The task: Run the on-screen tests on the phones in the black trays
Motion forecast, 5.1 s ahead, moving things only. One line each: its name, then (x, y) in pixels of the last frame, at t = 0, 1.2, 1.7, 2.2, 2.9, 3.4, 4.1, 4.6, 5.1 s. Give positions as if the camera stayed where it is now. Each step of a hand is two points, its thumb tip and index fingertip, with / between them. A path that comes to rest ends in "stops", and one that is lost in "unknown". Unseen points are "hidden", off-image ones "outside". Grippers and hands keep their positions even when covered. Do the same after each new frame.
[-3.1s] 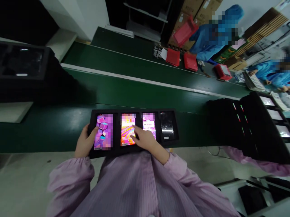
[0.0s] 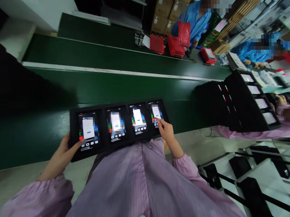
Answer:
black tray of four phones: (120, 125) (126, 123) (125, 124) (125, 123) (124, 125) (127, 124) (127, 123) (127, 122) (125, 125)
left hand: (83, 136)/(79, 129) (83, 128)/(75, 125) (79, 127)/(74, 124) (82, 129)/(73, 125) (80, 127)/(73, 125) (79, 123)/(74, 123) (77, 126)/(74, 122) (78, 126)/(74, 123) (79, 124)/(74, 123)
right hand: (157, 120)/(153, 117) (110, 132)/(109, 125) (123, 125)/(120, 126) (119, 121)/(117, 122) (137, 116)/(134, 115) (155, 110)/(154, 115) (121, 125)/(116, 124) (122, 122)/(120, 123) (138, 119)/(137, 122)

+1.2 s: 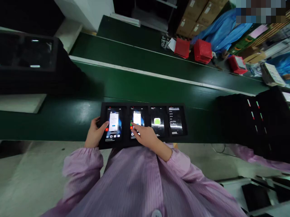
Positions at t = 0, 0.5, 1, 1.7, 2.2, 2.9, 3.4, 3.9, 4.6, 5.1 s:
right hand: (131, 129)/(129, 123) (143, 126)/(139, 126) (140, 122)/(137, 122) (156, 120)/(153, 118) (175, 117)/(173, 121) (140, 126)/(136, 123) (142, 123)/(139, 123) (158, 123)/(155, 125) (173, 121)/(171, 126) (174, 137)/(169, 138)

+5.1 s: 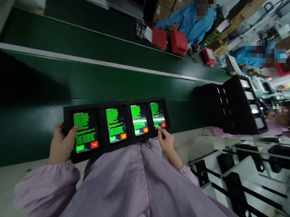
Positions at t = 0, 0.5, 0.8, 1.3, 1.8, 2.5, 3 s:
left hand: (76, 124)/(66, 121) (80, 139)/(71, 122) (82, 143)/(69, 124) (83, 142)/(68, 124) (80, 142)/(69, 124) stops
right hand: (158, 131)/(154, 133) (140, 138)/(135, 136) (129, 141)/(124, 140) (125, 142)/(121, 144) (142, 128)/(138, 130) (146, 131)/(141, 131) (159, 129)/(156, 131)

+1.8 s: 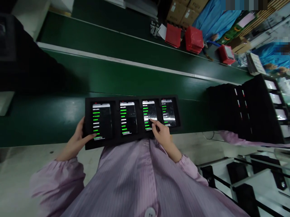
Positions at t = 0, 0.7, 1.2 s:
right hand: (152, 124)/(148, 125) (156, 128)/(151, 127) (169, 127)/(165, 128)

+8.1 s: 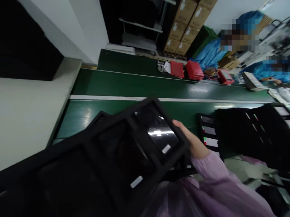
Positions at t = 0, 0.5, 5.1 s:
black tray of four phones: (93, 166) (172, 173) hidden
right hand: (169, 119)/(162, 123) (220, 156)/(219, 153) (177, 198)/(171, 184)

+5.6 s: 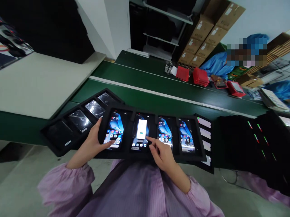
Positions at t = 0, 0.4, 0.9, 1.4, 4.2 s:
left hand: (113, 136)/(100, 117) (109, 134)/(97, 116) (108, 127)/(103, 118) (106, 121)/(100, 115) unknown
right hand: (149, 144)/(144, 142) (135, 142)/(133, 135) (148, 140)/(142, 135) (168, 153)/(163, 149) (166, 138)/(164, 140)

